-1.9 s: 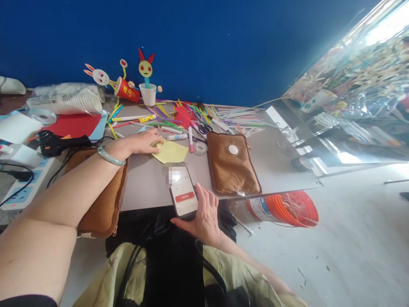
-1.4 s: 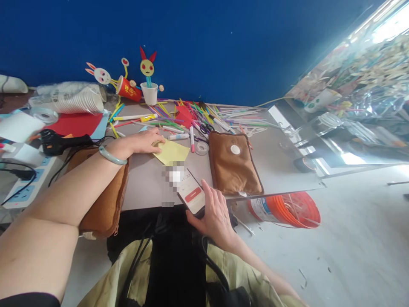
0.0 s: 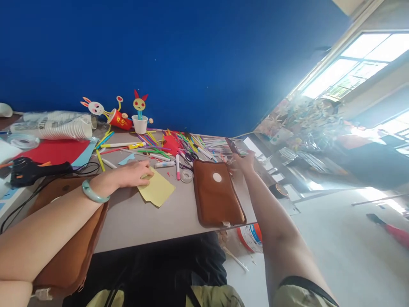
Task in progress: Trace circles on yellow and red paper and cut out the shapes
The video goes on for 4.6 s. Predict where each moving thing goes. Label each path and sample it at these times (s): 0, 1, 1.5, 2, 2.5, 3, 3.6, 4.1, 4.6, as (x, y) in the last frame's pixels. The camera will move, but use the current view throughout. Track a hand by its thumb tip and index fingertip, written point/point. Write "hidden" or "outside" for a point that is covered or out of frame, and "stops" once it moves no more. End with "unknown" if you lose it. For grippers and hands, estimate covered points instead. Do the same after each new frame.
left hand: (149, 180)/(149, 180) (150, 192)/(160, 180) (143, 176)/(144, 168) (141, 176)/(144, 171) (149, 172)/(153, 168) (151, 168)/(142, 172) (142, 170)/(145, 171) (146, 189)/(153, 185) (149, 190)/(154, 184)
right hand: (234, 154)/(246, 150) (158, 179)/(156, 174) (160, 184)/(157, 185) (161, 185)/(158, 188) (164, 173)/(163, 169) (164, 174)/(163, 177) (164, 175)/(164, 178) (164, 176)/(161, 171) (162, 170)/(163, 175)

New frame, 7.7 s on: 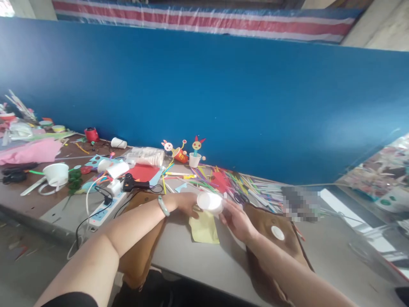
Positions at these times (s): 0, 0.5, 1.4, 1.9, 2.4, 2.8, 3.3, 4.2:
yellow paper sheet: (204, 227) (208, 227) (200, 211) stops
white paper cup: (210, 202) (206, 223) (202, 221) (202, 218) (203, 223) stops
paper cup craft with red head and purple stem: (105, 164) (105, 164) hidden hidden hidden hidden hidden (112, 149)
left hand: (197, 218)/(205, 212) (197, 208)/(204, 213) (203, 237)/(206, 211) (207, 237)/(200, 220) (183, 218)/(185, 204) (99, 163)/(99, 160) (109, 159)/(106, 158) (103, 155)/(108, 151)
right hand: (222, 199)/(220, 207) (216, 212)/(214, 223) (210, 214)/(208, 221) (208, 230)/(203, 216) (203, 233)/(203, 219) stops

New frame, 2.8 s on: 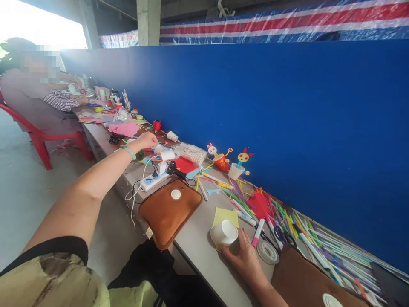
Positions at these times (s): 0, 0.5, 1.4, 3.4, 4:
paper cup craft with red head and purple stem: hidden hidden (168, 139) (164, 149) (164, 149)
left hand: (158, 146)/(158, 145) (164, 146)/(162, 145) (161, 142)/(165, 140) unknown

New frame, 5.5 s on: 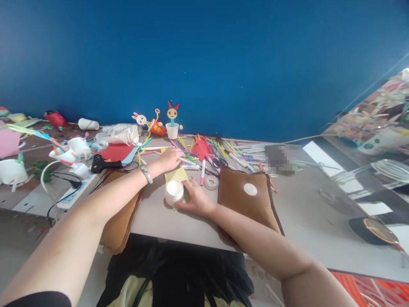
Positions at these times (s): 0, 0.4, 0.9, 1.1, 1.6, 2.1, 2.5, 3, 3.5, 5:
white paper cup: (174, 193) (174, 192) (174, 191) (175, 191) (175, 192) (176, 192) (176, 193) (177, 194) (178, 194) (182, 189)
left hand: (179, 159)/(183, 160) (181, 158)/(182, 160) (180, 156)/(176, 158) (177, 160)/(167, 161) (172, 162)/(176, 156) (180, 162)/(173, 166) (184, 165)/(168, 171) (179, 165)/(164, 172) (167, 166)/(165, 171) (172, 179)/(180, 179)

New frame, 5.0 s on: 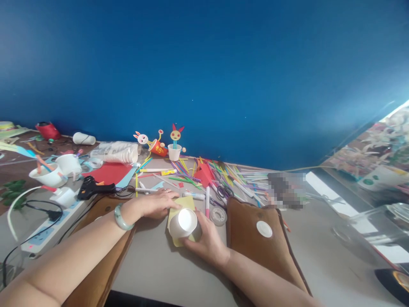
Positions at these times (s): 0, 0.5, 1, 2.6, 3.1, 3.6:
yellow paper sheet: (181, 213) (177, 222) (178, 222) (177, 221) (177, 221) hidden

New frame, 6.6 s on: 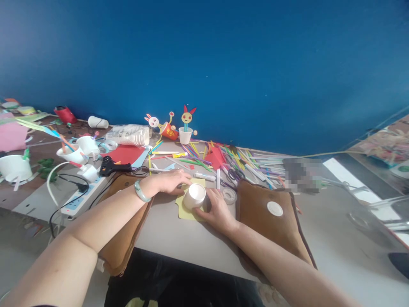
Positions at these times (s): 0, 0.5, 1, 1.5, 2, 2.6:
white paper cup: (194, 197) (210, 186) (195, 197) stops
right hand: (196, 207)/(198, 195) (203, 197)/(214, 179) (195, 208)/(198, 189) (195, 211)/(196, 191) (195, 213)/(196, 191) (193, 213)/(196, 196)

